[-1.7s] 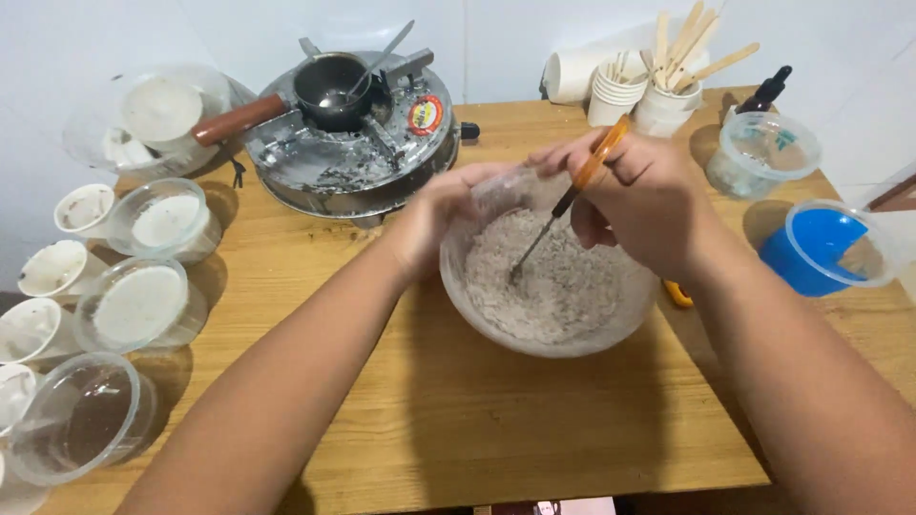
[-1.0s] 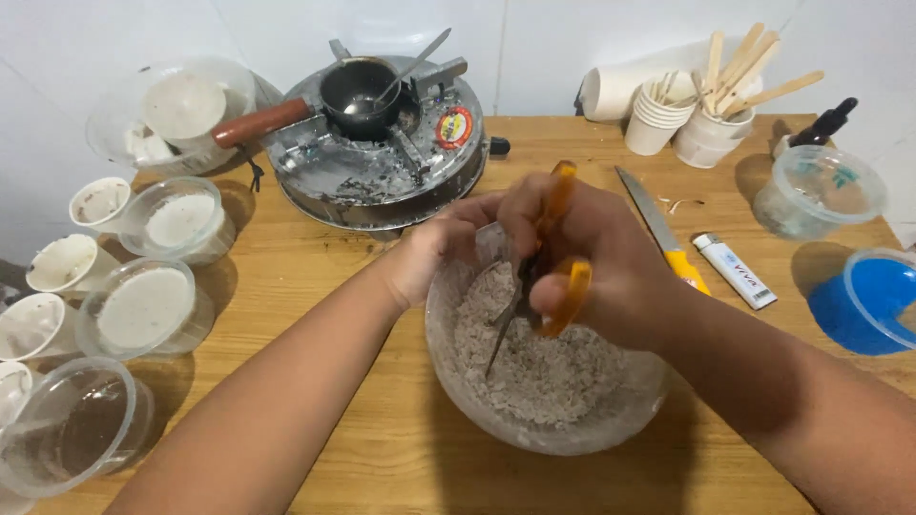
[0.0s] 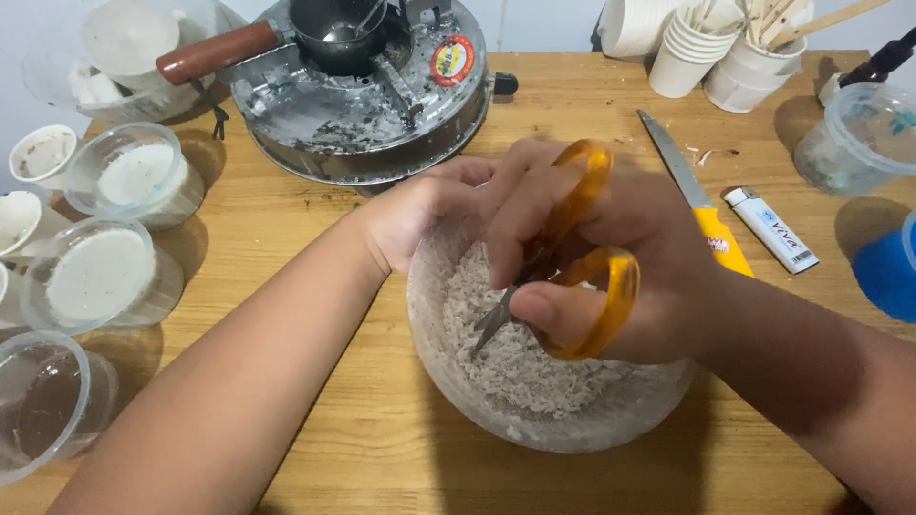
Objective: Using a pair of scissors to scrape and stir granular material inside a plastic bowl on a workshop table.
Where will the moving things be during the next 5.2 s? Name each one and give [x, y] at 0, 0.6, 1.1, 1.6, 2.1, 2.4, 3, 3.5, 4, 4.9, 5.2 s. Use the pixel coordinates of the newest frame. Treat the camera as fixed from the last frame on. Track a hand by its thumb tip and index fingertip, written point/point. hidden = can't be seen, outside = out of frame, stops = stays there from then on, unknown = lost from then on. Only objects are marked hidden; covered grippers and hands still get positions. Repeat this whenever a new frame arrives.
orange-handled scissors: [532, 279] [548, 258] [550, 224] [540, 243] [545, 242] [543, 279] [533, 241] [552, 213] [553, 240] [562, 257] [561, 241]
left hand: [505, 218]/[555, 196] [496, 213]/[547, 189] [487, 228]/[534, 205] [496, 213]/[536, 207] [511, 215]/[520, 237] [494, 212]/[544, 187] [494, 216]/[553, 197] [486, 222]/[535, 204] [496, 212]/[545, 191] [490, 214]/[547, 191] [499, 206]/[551, 185]
right hand: [517, 305]/[501, 278] [530, 208]/[534, 248] [570, 138]/[537, 208] [512, 184]/[511, 232] [510, 182]/[519, 242] [504, 245]/[539, 247] [491, 211]/[519, 221] [527, 160]/[503, 179] [495, 242]/[488, 257] [522, 209]/[497, 197] [496, 235]/[473, 268]

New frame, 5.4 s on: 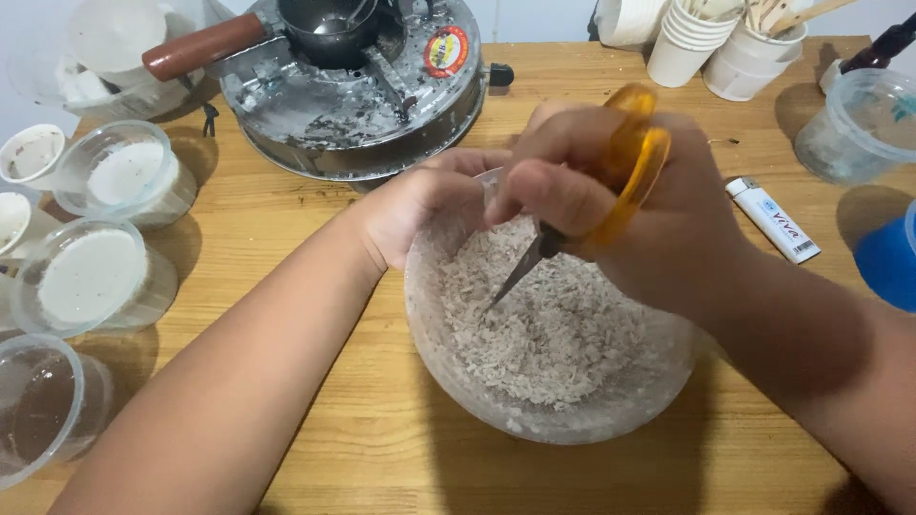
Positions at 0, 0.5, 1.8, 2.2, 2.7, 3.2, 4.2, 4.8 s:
orange-handled scissors: [558, 236] [569, 264] [540, 227] [542, 266] [522, 300] [563, 268] [537, 282] [538, 306]
clear plastic bowl of white granules: [550, 309] [542, 308] [511, 320] [504, 323] [507, 316] stops
left hand: [490, 209]/[547, 190] [475, 215]/[549, 181] [464, 217]/[538, 198] [459, 221]/[544, 203] [459, 219]/[555, 197] [459, 216]/[541, 194] [468, 211]/[541, 193] [472, 212]/[556, 198]
right hand: [518, 180]/[499, 208] [588, 287]/[532, 258] [587, 250]/[535, 201] [533, 306]/[502, 282] [510, 370]/[495, 299] [555, 305]/[521, 258] [493, 293]/[489, 288] [493, 330]/[494, 317]

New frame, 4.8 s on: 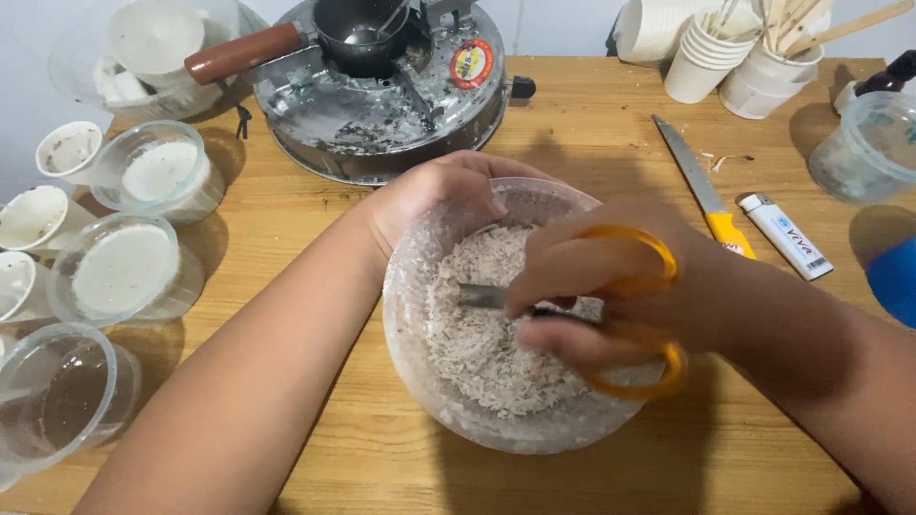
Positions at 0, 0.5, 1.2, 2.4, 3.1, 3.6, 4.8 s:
orange-handled scissors: [561, 309] [552, 302] [568, 273] [554, 309] [555, 306] [572, 284] [569, 266]
left hand: [495, 218]/[576, 207] [489, 218]/[571, 202] [493, 216]/[562, 200] [494, 220]/[573, 203] [493, 216]/[570, 199] [491, 213]/[562, 193] [491, 215]/[561, 198]
right hand: [517, 331]/[517, 318] [520, 354]/[523, 312] [523, 264]/[530, 286] [523, 330]/[520, 308] [527, 324]/[528, 305] [550, 327]/[543, 296] [541, 241]/[522, 272]

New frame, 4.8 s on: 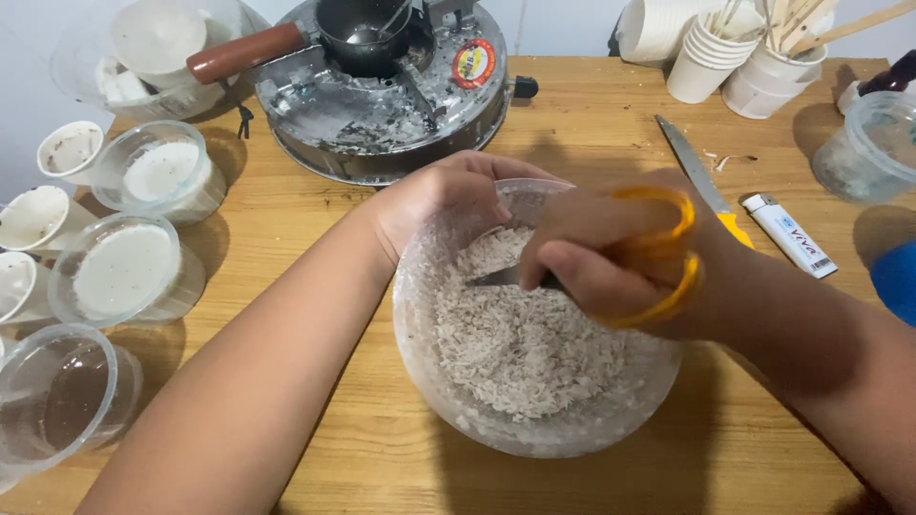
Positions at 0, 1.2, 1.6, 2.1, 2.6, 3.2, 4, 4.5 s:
orange-handled scissors: [575, 269] [591, 263] [580, 266] [580, 285] [581, 264] [598, 297] [598, 310] [581, 312]
right hand: [547, 244]/[528, 275] [580, 289]/[558, 290] [545, 245]/[539, 281] [543, 267]/[538, 300] [544, 241]/[542, 286] [578, 274]/[570, 308] [576, 293]/[571, 323] [545, 278]/[553, 336]

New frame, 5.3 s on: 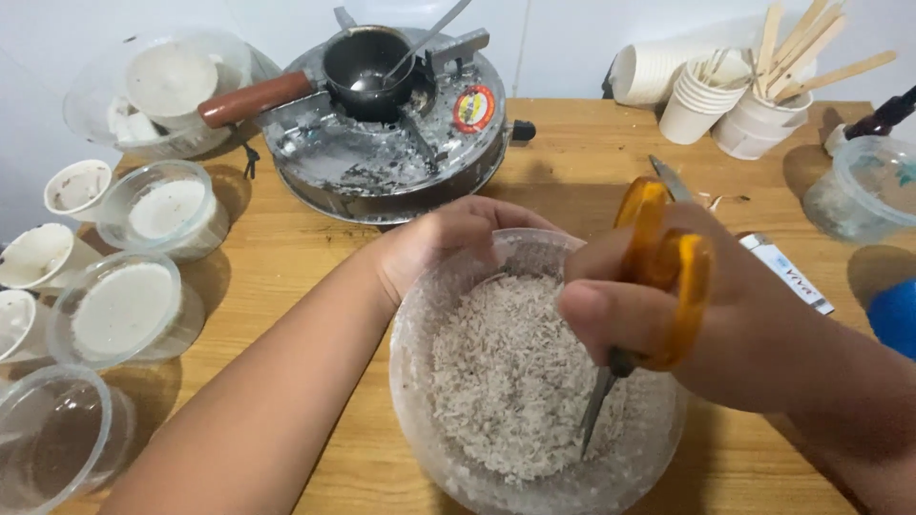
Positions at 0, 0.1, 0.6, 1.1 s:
orange-handled scissors: [624, 349] [622, 342] [595, 342] [614, 333]
right hand: [558, 305]/[621, 369] [553, 296]/[618, 362] [529, 293]/[585, 364] [574, 289]/[593, 341]

